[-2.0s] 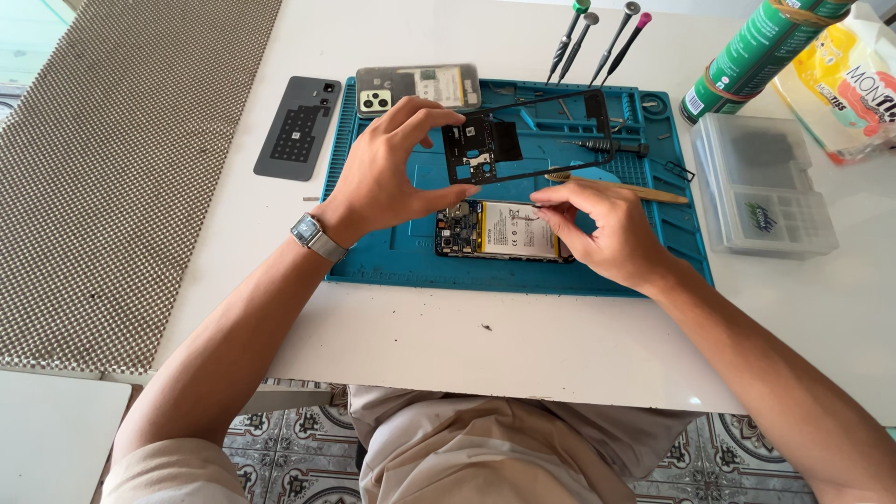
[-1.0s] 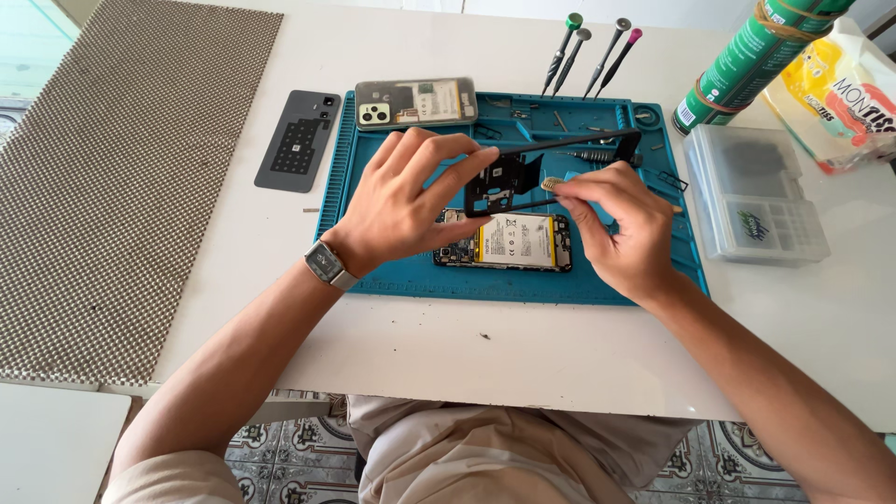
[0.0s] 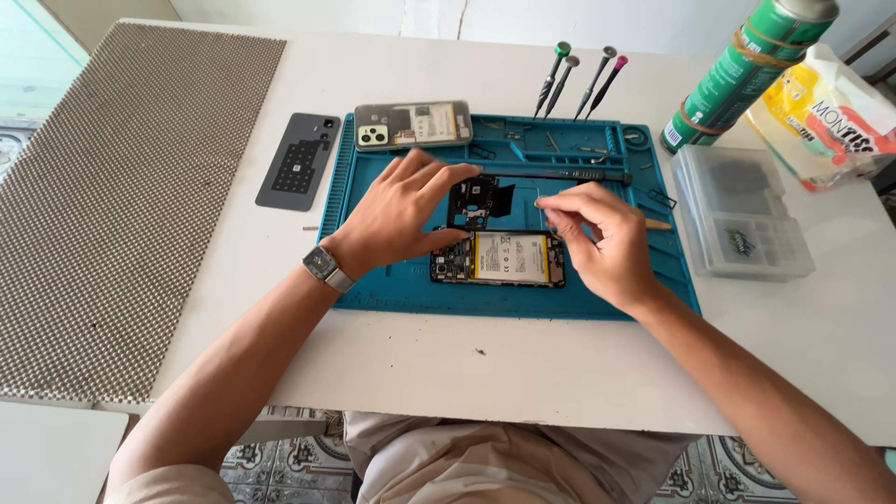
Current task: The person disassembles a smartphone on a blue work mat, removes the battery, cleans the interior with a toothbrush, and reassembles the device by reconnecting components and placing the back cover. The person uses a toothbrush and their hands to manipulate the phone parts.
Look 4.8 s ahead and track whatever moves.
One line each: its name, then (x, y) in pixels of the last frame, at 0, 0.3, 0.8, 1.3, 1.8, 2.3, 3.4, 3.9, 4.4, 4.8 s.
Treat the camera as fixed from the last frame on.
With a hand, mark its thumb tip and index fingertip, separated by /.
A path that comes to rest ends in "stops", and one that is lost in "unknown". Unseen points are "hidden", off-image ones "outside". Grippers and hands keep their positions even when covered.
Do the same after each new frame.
black phone midframe: (529, 204) (528, 201) (480, 110) (525, 156) (522, 157) (522, 160) (564, 253) stops
small flex cable: hidden hidden hidden hidden (527, 245) (531, 241) (538, 256) (528, 266) hidden hidden
left hand: (464, 240)/(473, 168) (463, 233)/(472, 170) (442, 175)/(404, 107) (463, 210)/(444, 131) (462, 209)/(443, 132) (464, 211)/(448, 134) (485, 255)/(509, 210) (484, 255)/(507, 208) (483, 255)/(504, 203) (484, 252)/(503, 197)
right hand: (549, 212)/(544, 205) (553, 213)/(546, 204) (599, 174)/(601, 163) (558, 204)/(553, 196) (554, 229)/(547, 214) (556, 258)/(546, 240) (554, 268)/(548, 260) (551, 283)/(540, 264) (549, 249)/(540, 239) (520, 266)/(529, 249)

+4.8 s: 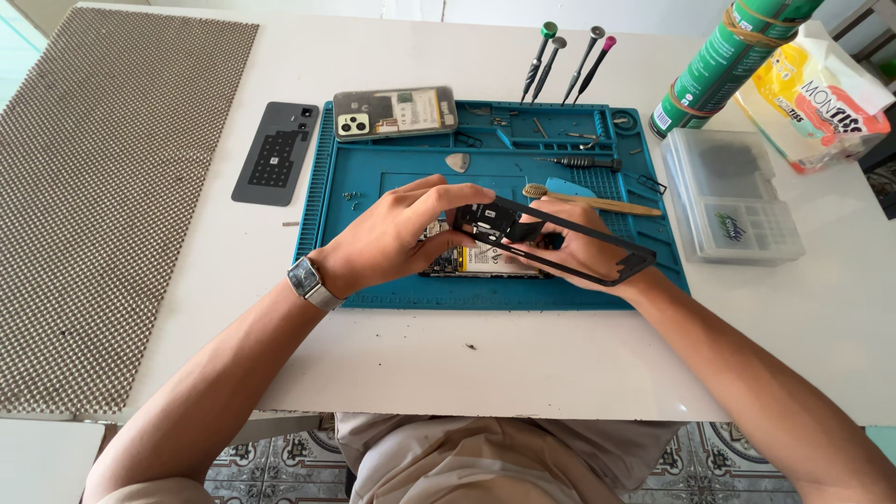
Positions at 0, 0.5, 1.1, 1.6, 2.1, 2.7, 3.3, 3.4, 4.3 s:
black phone midframe: (552, 242) (552, 249) (549, 255) (501, 268) (472, 306) (478, 306) (477, 305) (477, 305) (485, 299)
small flex cable: hidden hidden (517, 260) (510, 247) (488, 271) (485, 282) stops
left hand: (470, 246)/(488, 189) (474, 248)/(492, 204) (475, 251)/(494, 208) (441, 236)/(466, 226) (435, 245)/(458, 243) stops
right hand: (508, 258)/(517, 240) (534, 253)/(530, 244) (537, 276)/(522, 256) (529, 239)/(521, 234) (505, 286)/(502, 274) (499, 298)/(493, 287) (498, 303)/(496, 291) (497, 302)/(495, 289) (495, 304)/(490, 273)

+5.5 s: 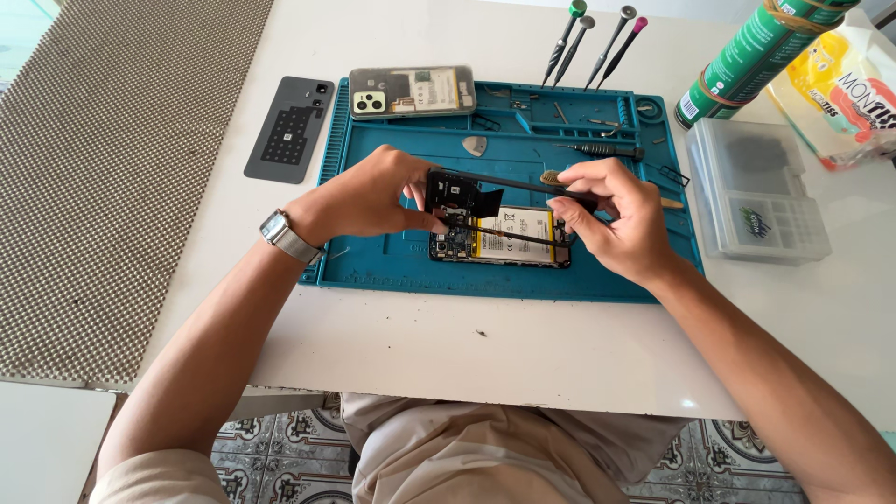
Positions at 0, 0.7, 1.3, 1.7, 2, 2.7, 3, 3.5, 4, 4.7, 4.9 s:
black phone midframe: (510, 210) (493, 228) (494, 252) (493, 260) (491, 261) (490, 265) (491, 264) (489, 264) (488, 265) (493, 255) (492, 259)
left hand: (442, 230)/(431, 204) (438, 236)/(441, 212) (432, 251)/(437, 232) (430, 259)/(401, 238) (430, 265)/(405, 248) (427, 267)/(409, 250) (430, 267)/(408, 248) (428, 263)/(409, 247) (426, 262)/(409, 245) (431, 263)/(400, 224) (431, 265)/(398, 226)
right hand: (555, 207)/(565, 185) (552, 214)/(552, 205) (563, 205)/(549, 205) (523, 276)/(522, 204) (520, 276)/(524, 220) (520, 228)/(520, 227) (521, 230)/(520, 230) (513, 235)/(512, 229) (517, 245)/(513, 238) (529, 243)/(515, 239) (533, 243)/(511, 236)

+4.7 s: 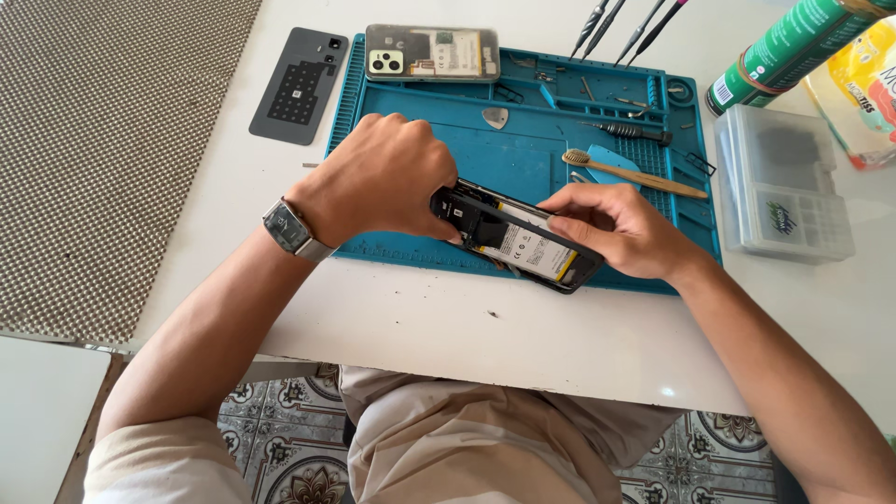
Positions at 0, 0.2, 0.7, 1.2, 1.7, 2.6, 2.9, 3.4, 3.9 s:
black phone midframe: (517, 238) (516, 241) (512, 248) (516, 245) (542, 199) (543, 192) (543, 195) (535, 217) (528, 230)
opened phone with exposed battery: (519, 234) (519, 234) (531, 234) (526, 221) (558, 178) (556, 169) (555, 170) (547, 171) (542, 175)
left hand: (451, 241)/(421, 197) (451, 244)/(418, 199) (444, 246)/(434, 207) (447, 237)/(427, 207) (478, 199)/(474, 158) (482, 208)/(475, 166) (483, 205)/(479, 172) (469, 212)/(466, 192) (445, 212)/(457, 203)
right hand: (555, 227)/(538, 222) (562, 229)/(536, 219) (559, 276)/(540, 218) (552, 225)/(539, 203) (576, 178)/(561, 161) (573, 171)/(563, 144) (572, 168)/(563, 143) (568, 164)/(567, 144) (559, 173)/(563, 152)

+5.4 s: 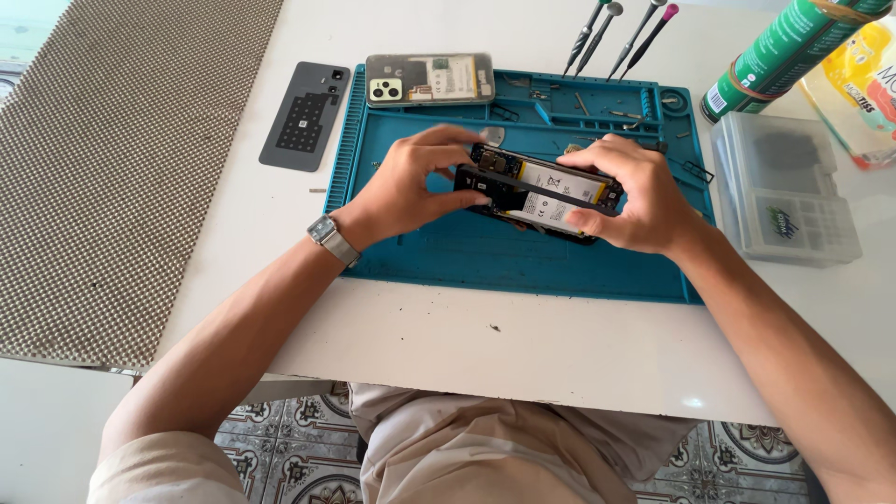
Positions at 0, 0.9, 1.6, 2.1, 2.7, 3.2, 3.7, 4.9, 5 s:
opened phone with exposed battery: (545, 186) (546, 179) (545, 180) (541, 179) (540, 177) (539, 176) (537, 175) (525, 198) (525, 199)
left hand: (482, 201)/(476, 176) (479, 197)/(481, 166) (478, 200)/(478, 173) (477, 197)/(480, 167) (476, 195)/(477, 166) (476, 196)/(477, 164) (476, 192)/(477, 157) (471, 193)/(465, 172) (473, 193)/(466, 173)
right hand: (566, 220)/(565, 166) (503, 228)/(514, 226) (511, 224)/(520, 225) (511, 226)/(519, 224) (515, 232)/(503, 216) (511, 228)/(502, 213) (508, 226)/(503, 210) (624, 121)/(629, 125) (630, 117)/(633, 118)

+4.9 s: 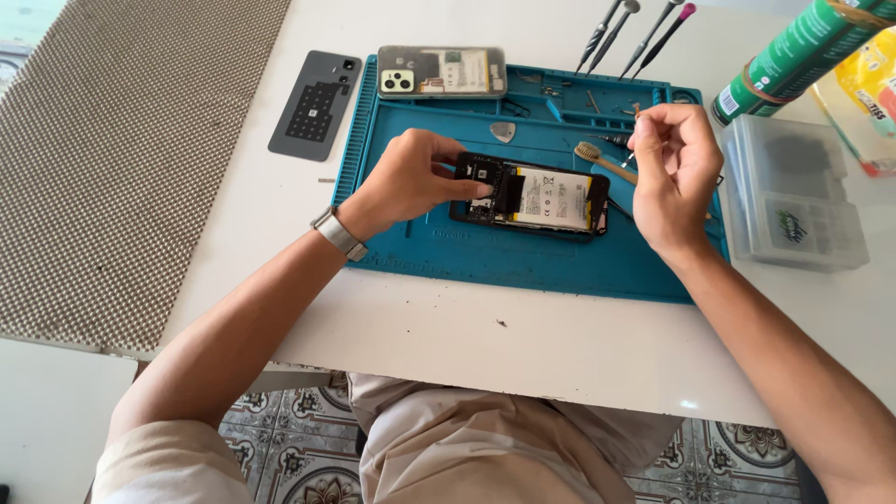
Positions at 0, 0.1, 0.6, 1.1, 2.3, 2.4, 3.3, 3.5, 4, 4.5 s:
black phone midframe: (531, 195) (530, 197) (532, 204) (527, 194) (490, 87) (488, 89) (492, 97) (492, 99) (491, 103) (492, 110)
wooden toothbrush: (624, 174) (624, 174) (624, 174) (622, 135) (657, 172) stops
small flex cable: (634, 112) (640, 109) (614, 142) (608, 144) (515, 205) (514, 208) hidden hidden hidden hidden
left hand: (482, 190)/(476, 169) (483, 190)/(477, 170) (481, 200)/(471, 192) (480, 187)/(474, 179) (436, 101)/(428, 106) (435, 104)/(430, 107) (444, 108)/(437, 113) (444, 108)/(439, 113) stops
right hand: (639, 123)/(643, 127) (645, 120)/(648, 120) (625, 147)/(627, 155) (619, 143)/(625, 145) (520, 209)/(518, 204) (518, 215)/(518, 206) (525, 231)/(516, 211) (522, 234)/(513, 213) (511, 238)/(515, 212) (509, 238)/(515, 209)

